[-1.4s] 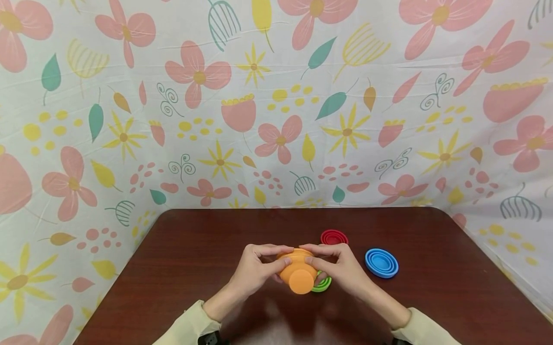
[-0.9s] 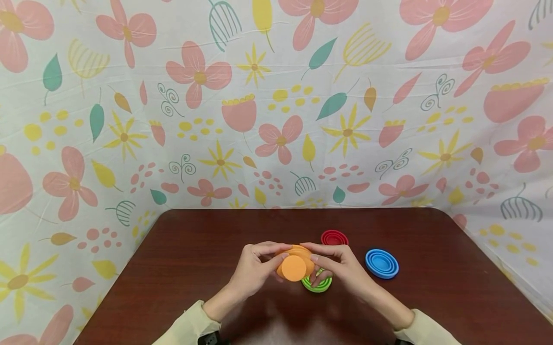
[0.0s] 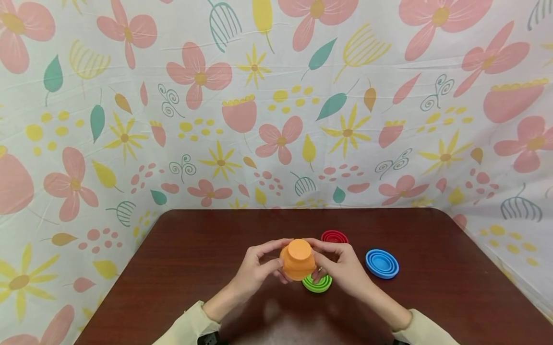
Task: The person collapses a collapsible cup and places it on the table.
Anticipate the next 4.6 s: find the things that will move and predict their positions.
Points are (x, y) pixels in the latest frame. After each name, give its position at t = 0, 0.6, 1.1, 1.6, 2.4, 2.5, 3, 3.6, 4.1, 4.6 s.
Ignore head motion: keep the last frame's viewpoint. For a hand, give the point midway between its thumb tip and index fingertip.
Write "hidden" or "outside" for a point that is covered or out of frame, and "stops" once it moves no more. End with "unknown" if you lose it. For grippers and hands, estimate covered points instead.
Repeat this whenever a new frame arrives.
right hand: (315, 248) (316, 249) (313, 255) (309, 258) (307, 256) (307, 256) (308, 257) (311, 256) (314, 252) (313, 252)

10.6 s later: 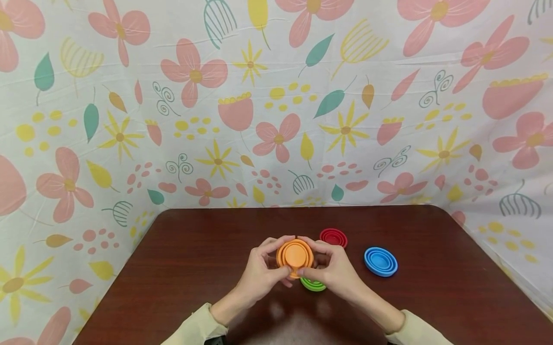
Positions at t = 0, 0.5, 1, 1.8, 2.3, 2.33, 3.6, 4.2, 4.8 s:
left hand: (304, 254) (304, 254) (303, 253) (302, 251) (299, 244) (299, 243) (299, 249) (297, 250) (299, 255)

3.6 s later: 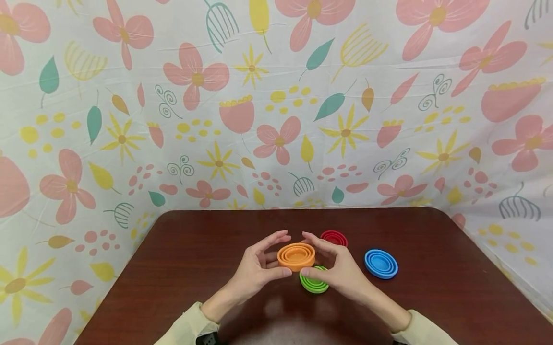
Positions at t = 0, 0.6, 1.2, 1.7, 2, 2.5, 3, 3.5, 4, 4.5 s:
orange collapsible cup: (296, 256) (296, 258) (295, 258) (289, 256) (282, 253) (273, 248) (272, 243) (266, 248) (263, 252) (265, 255)
left hand: (299, 250) (297, 251) (300, 257) (294, 255) (286, 253) (267, 244) (262, 245) stops
right hand: (311, 250) (308, 255) (307, 255) (298, 254) (291, 253) (280, 248) (279, 243) (273, 247) (270, 252) (274, 255)

